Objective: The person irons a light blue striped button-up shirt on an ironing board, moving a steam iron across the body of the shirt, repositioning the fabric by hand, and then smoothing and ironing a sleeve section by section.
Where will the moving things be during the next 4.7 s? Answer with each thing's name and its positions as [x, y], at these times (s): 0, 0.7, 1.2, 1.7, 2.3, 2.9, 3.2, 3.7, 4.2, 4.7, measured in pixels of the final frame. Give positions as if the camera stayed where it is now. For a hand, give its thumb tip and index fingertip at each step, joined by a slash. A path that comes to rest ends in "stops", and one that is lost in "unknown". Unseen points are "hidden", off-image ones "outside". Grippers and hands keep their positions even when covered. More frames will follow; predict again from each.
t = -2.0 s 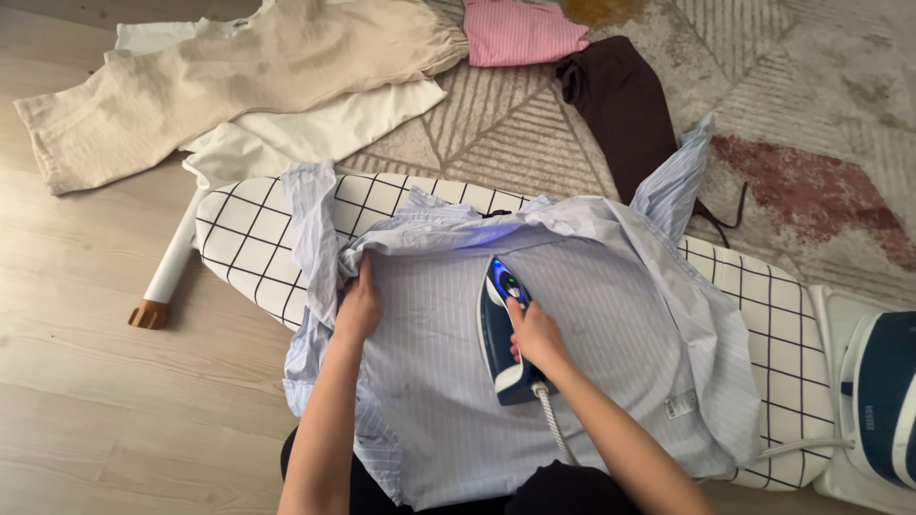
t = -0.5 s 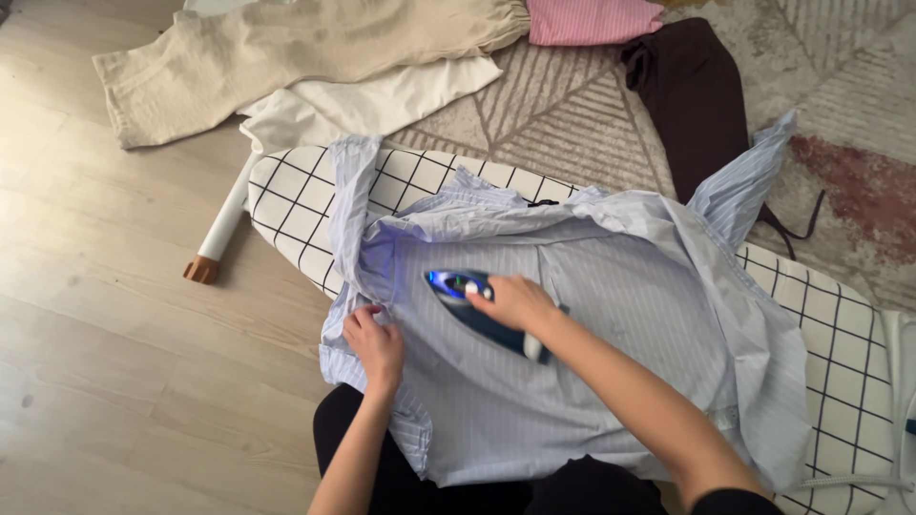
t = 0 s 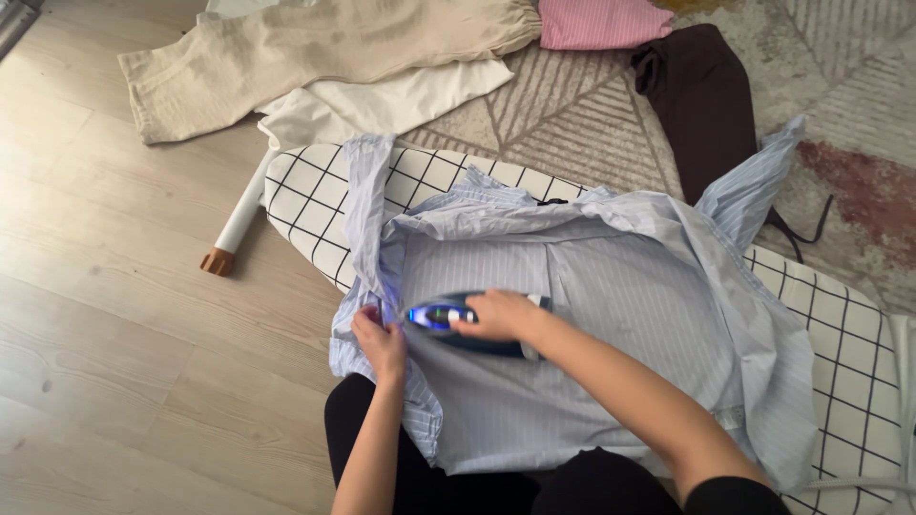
blue and white steam iron: [479, 323] [507, 290] [552, 306] [593, 346] [660, 361] [607, 312] [598, 357] [609, 305] [605, 319] [636, 341]
light blue striped shirt: [565, 336] [564, 333] [581, 312] stops
left hand: [388, 325]/[373, 309] [387, 328]/[374, 312] [438, 301]/[440, 272] [441, 315]/[450, 288] [471, 326]/[456, 291] [464, 327]/[435, 292] [471, 336]/[448, 299] [575, 425]/[590, 398] [572, 426]/[584, 412] [517, 401]/[524, 391]
right hand: [455, 324]/[475, 312] [489, 266]/[512, 278] [535, 287]/[560, 287] [580, 356]/[596, 345] [662, 370]/[676, 363] [594, 298]/[610, 306] [591, 372]/[605, 359] [595, 305]/[608, 289] [580, 325]/[606, 310] [619, 365]/[649, 345]

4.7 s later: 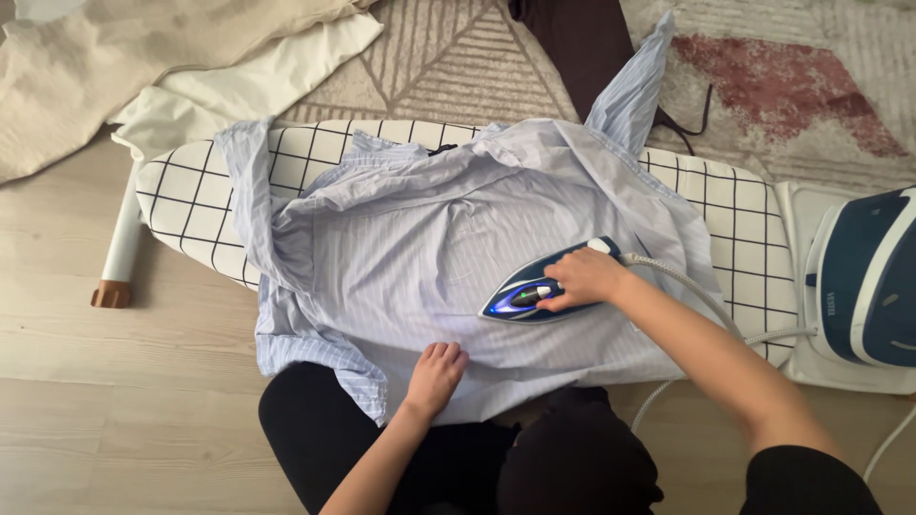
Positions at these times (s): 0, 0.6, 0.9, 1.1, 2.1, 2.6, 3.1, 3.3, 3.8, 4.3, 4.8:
blue and white steam iron: [552, 283] [525, 293] [585, 283] [540, 299] [523, 257] [526, 268] [513, 291] [534, 260] [509, 284] [525, 297] [556, 251]
left hand: [457, 368]/[462, 356] [453, 369]/[460, 355] [453, 370]/[461, 354] [453, 373]/[458, 363] [406, 283]/[404, 282] [367, 281]/[379, 247] [373, 287]/[378, 257] [409, 320]/[404, 303] [394, 296]/[393, 279] [397, 292]/[394, 276] [401, 289]/[400, 274]
right hand: [540, 311]/[566, 284] [506, 315]/[532, 293] [569, 300]/[593, 279] [520, 328]/[543, 303] [497, 251]/[526, 240] [496, 256]/[525, 251] [492, 305]/[518, 286] [509, 252]/[539, 245] [483, 291]/[510, 275] [505, 321]/[526, 299] [538, 252]/[557, 230]

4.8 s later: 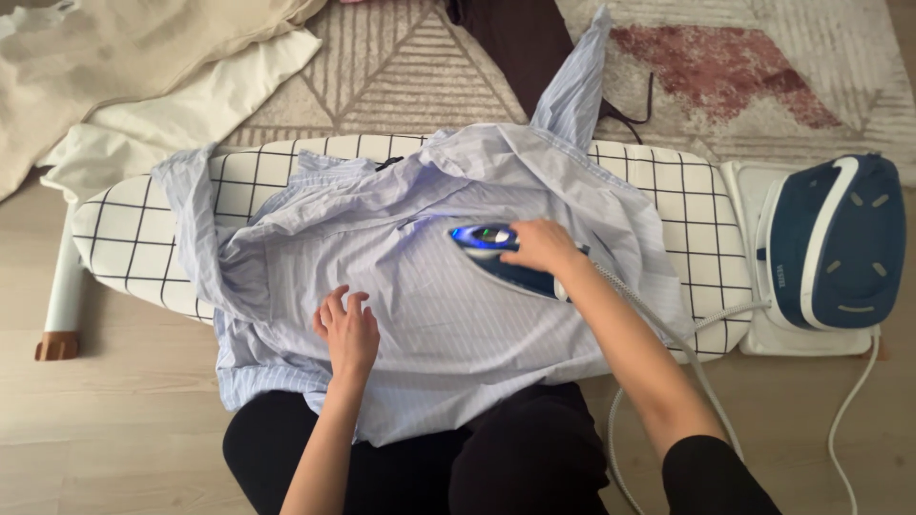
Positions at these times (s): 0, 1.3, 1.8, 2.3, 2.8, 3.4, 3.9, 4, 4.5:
blue and white steam iron: [517, 259] [756, 233] [787, 263] stops
light blue striped shirt: [441, 282] [459, 276] [468, 283] [503, 312] [552, 363] [547, 352] [516, 324] [525, 314] [575, 323]
left hand: [368, 314]/[364, 299] [318, 225]/[304, 187] [300, 227]/[291, 223] [331, 165]/[348, 164] [374, 216]/[369, 179] [418, 241]/[413, 221] [293, 252]/[296, 245] [276, 271]/[276, 266] [451, 303]/[438, 259]
right hand: [501, 261]/[517, 237] [736, 257]/[762, 247] [522, 295]/[521, 286] [385, 380]/[397, 299] [503, 292]/[475, 242] [434, 321]/[466, 240] [571, 193]/[551, 170] [600, 173]/[586, 162] [685, 184]/[678, 153]

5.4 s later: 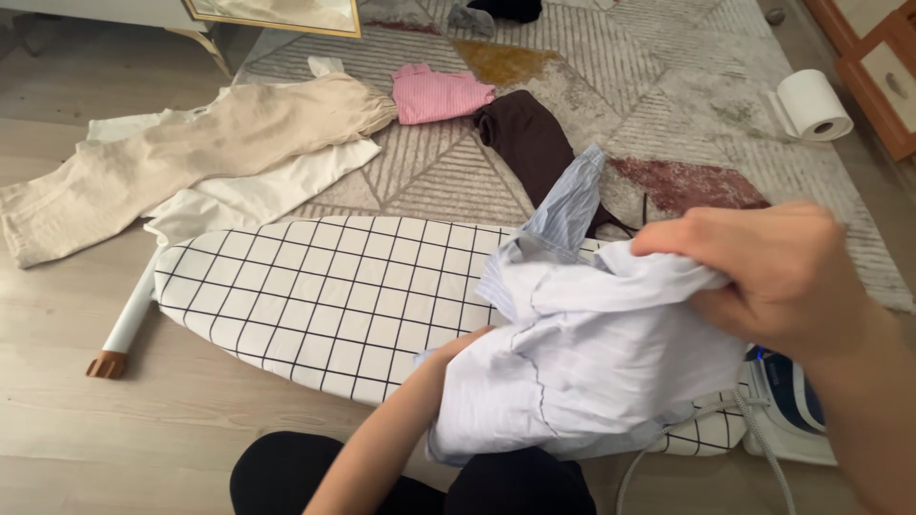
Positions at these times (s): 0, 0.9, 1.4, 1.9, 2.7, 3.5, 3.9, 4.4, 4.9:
light blue striped shirt: [580, 343] [409, 203] outside [422, 106] [435, 16] [378, 242] [364, 239] [374, 241] [383, 239]
left hand: [524, 332]/[547, 340] [270, 51]/outside unknown
right hand: [667, 273]/[645, 245] [696, 201]/[695, 189] [843, 88]/[838, 68] [837, 135]/[832, 131] [875, 107]/[869, 73] [624, 330]/[638, 326] [595, 360]/[611, 354] [596, 342]/[598, 332] [611, 342]/[610, 335]

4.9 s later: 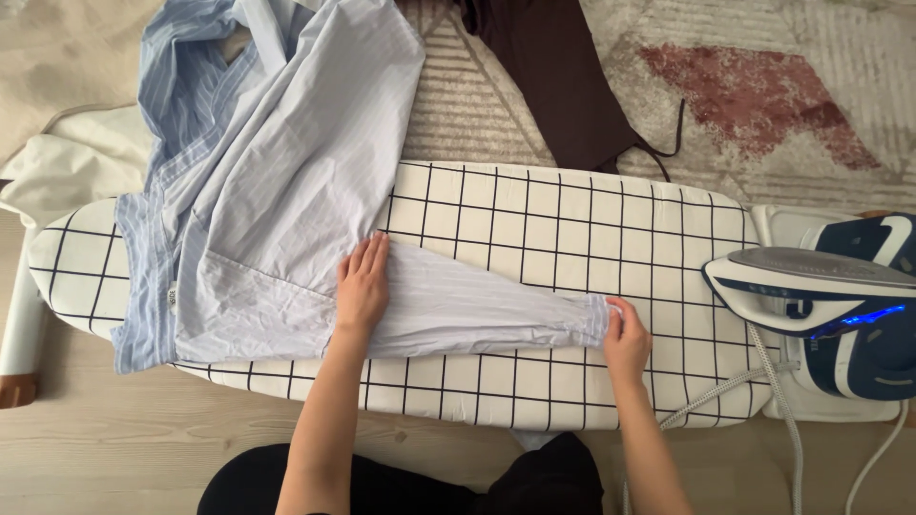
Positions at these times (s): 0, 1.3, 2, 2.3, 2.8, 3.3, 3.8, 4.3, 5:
light blue striped shirt: [301, 215] [307, 206] [297, 217] [297, 217] [297, 217] [305, 217] [309, 224] [282, 230] [282, 230]
left hand: [377, 269]/[382, 235] [364, 229]/[369, 221] [475, 304]/[474, 268] [408, 268]/[401, 232] [410, 268]/[395, 234] [419, 284]/[426, 254] [418, 290]/[403, 254] [481, 320]/[474, 284] [407, 309]/[397, 281]
right hand: [614, 309]/[612, 299] [616, 291]/[624, 299] [501, 308]/[501, 282] [516, 309]/[529, 271] [535, 318]/[551, 280] [622, 297]/[653, 297] [624, 305]/[637, 307] [470, 321]/[465, 304] [448, 312]/[443, 293]

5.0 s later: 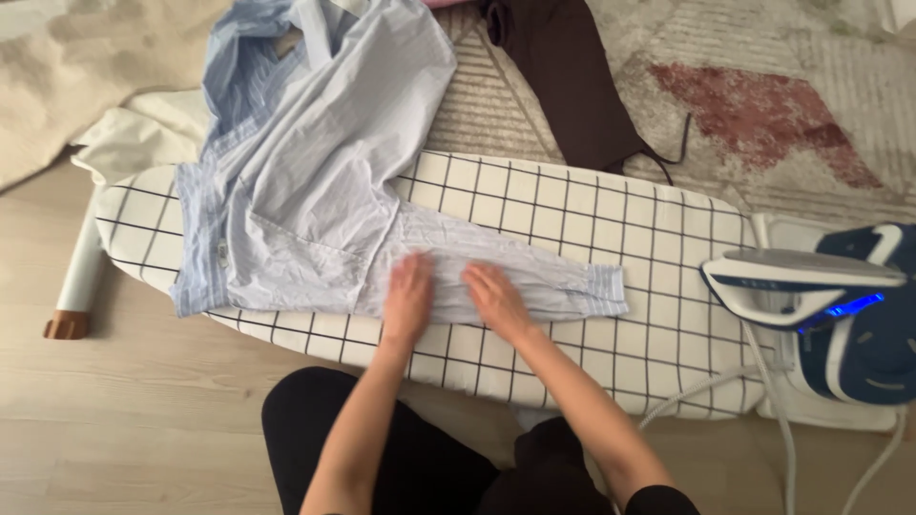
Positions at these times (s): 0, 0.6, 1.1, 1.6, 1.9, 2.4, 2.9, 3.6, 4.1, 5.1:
left hand: [433, 287]/[425, 259] [404, 312]/[370, 262] [462, 330]/[467, 322] [453, 335]/[461, 316] [392, 329]/[400, 312] [375, 337]/[384, 324] [375, 341]/[383, 335] [407, 210]/[407, 207] [402, 220]/[399, 215] [451, 225]/[436, 226]
right hand: [470, 290]/[467, 272] [528, 318]/[553, 270] [554, 329]/[543, 321] [513, 339]/[503, 328] [483, 298]/[479, 294] [428, 242]/[413, 222] [432, 244]/[421, 226] [568, 267]/[577, 262] [573, 281]/[589, 280] [503, 241]/[505, 245]

